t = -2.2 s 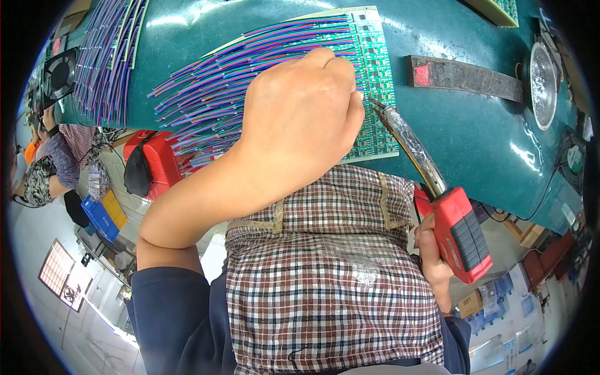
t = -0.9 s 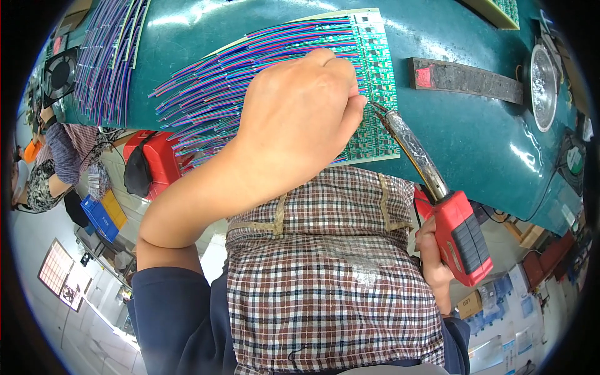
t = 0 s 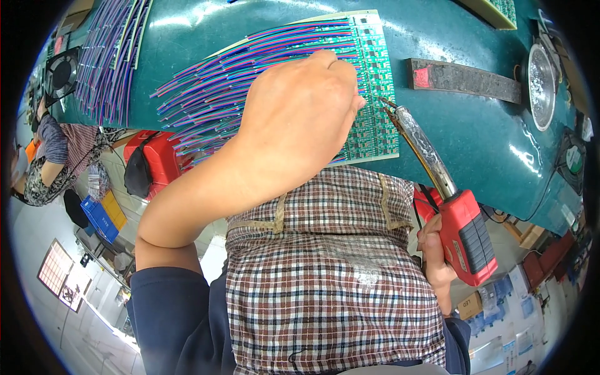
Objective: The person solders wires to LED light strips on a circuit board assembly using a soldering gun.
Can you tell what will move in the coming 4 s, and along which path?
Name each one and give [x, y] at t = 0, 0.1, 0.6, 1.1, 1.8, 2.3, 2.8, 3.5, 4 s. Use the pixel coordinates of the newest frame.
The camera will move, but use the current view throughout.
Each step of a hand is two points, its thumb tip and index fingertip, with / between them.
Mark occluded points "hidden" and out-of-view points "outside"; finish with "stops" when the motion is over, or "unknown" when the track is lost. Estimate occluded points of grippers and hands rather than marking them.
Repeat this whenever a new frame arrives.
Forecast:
left hand: [355, 99]/[338, 96] [355, 99]/[338, 97] [351, 86]/[339, 80] outside [351, 104]/[333, 105] [352, 101]/[334, 102] stops

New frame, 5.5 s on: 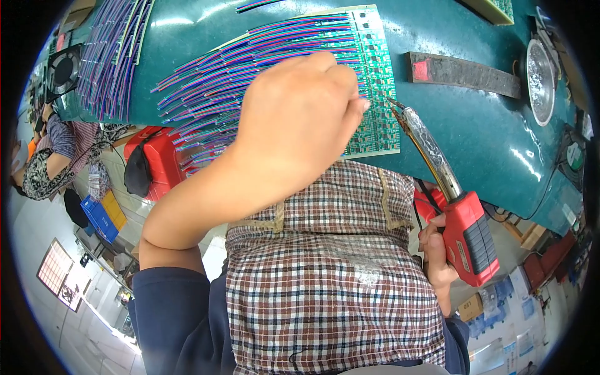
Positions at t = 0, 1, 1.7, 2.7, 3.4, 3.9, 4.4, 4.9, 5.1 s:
red soldering gun: [465, 219] [463, 224] [454, 218] [455, 221] [449, 224] [451, 228] [460, 231] [488, 227] [491, 225]
left hand: [355, 95]/[337, 94] [355, 108]/[339, 107] [355, 106]/[335, 110] [357, 107]/[337, 109] [356, 107]/[337, 110] [355, 108]/[338, 110] [355, 109]/[337, 111] [356, 112]/[336, 113] [341, 63]/[327, 58]
right hand: [423, 236]/[433, 220] [422, 239]/[432, 222] [421, 233]/[421, 232] [412, 240]/[420, 225] [411, 241]/[422, 226] [412, 246]/[423, 229] [418, 245]/[427, 231] [448, 233]/[450, 230] [452, 231]/[456, 225]

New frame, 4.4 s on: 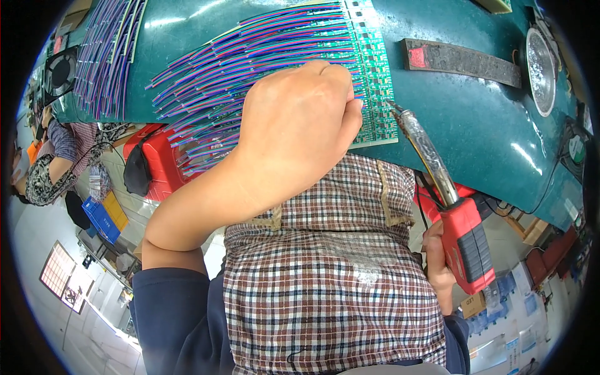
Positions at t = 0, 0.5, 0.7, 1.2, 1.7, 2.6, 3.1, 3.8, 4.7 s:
red soldering gun: [463, 226] [491, 222] [494, 219] [491, 218] [470, 226] [455, 218] [452, 220] stops
left hand: [352, 101]/[333, 103] [353, 104]/[332, 105] [335, 54]/[321, 49] outside [349, 111]/[332, 111] stops
right hand: [420, 241]/[429, 226] [450, 228]/[453, 225] [455, 226]/[458, 219] [451, 226]/[455, 218] [429, 238]/[433, 235] [412, 238]/[421, 220] [411, 241]/[421, 223] stops

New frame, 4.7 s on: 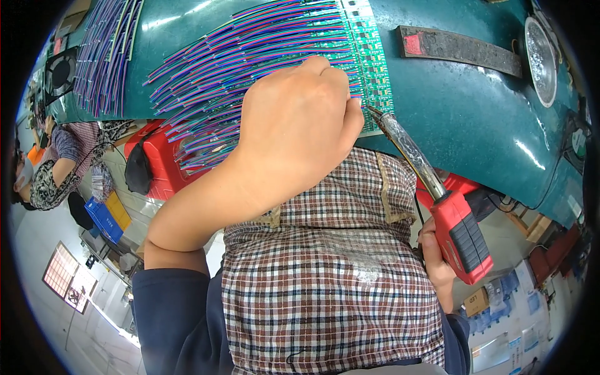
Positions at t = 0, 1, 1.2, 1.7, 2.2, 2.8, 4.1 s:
red soldering gun: [456, 218] [455, 217] [460, 220] [455, 216] [460, 218] [560, 156] [545, 221]
left hand: [351, 101]/[331, 104] [350, 101]/[331, 103] [351, 103]/[330, 103] [352, 103]/[332, 104] [350, 102]/[330, 103] [342, 111]/[323, 111] outside
right hand: [413, 239]/[422, 220] [414, 241]/[422, 223] [418, 240]/[426, 222] [413, 237]/[422, 223] [417, 237]/[426, 223] [540, 156]/[540, 149] [511, 219]/[523, 199]

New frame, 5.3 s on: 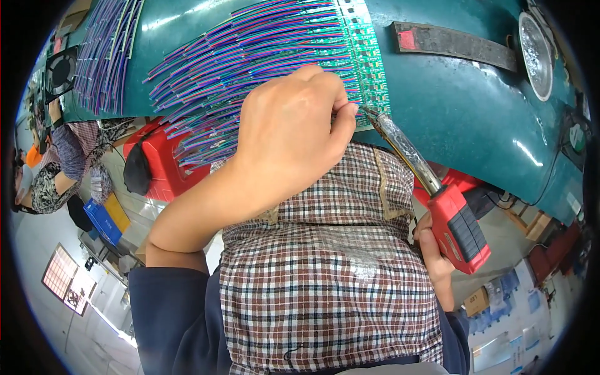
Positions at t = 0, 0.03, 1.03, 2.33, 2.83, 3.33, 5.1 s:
right hand: [419, 231]/[421, 227] [419, 230]/[421, 227] [413, 236]/[418, 223] [428, 236]/[428, 233] [413, 242]/[419, 225] [414, 240]/[419, 225] [420, 236]/[423, 230]

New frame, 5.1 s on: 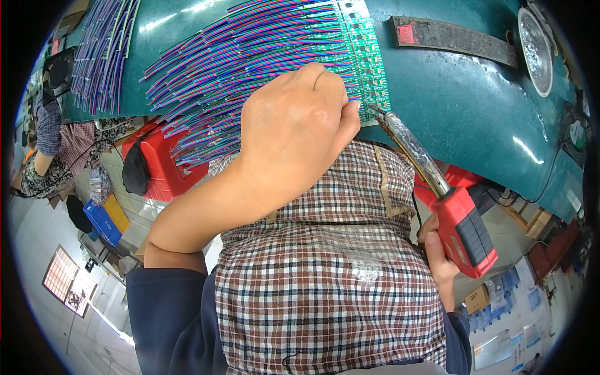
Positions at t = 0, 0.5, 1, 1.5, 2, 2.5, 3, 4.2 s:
red soldering gun: [459, 215] [459, 216] [461, 216] [474, 219] [483, 216] stops
left hand: [351, 104]/[333, 108] [350, 103]/[332, 109] [351, 103]/[332, 109] [350, 104]/[331, 110] [350, 106]/[332, 109] outside outside outside
right hand: [421, 234]/[424, 228] [424, 232]/[427, 228] [421, 235]/[426, 226] [431, 233]/[433, 229] [441, 228]/[441, 227] [443, 226]/[445, 225] [442, 225]/[443, 223] [439, 225]/[440, 220]

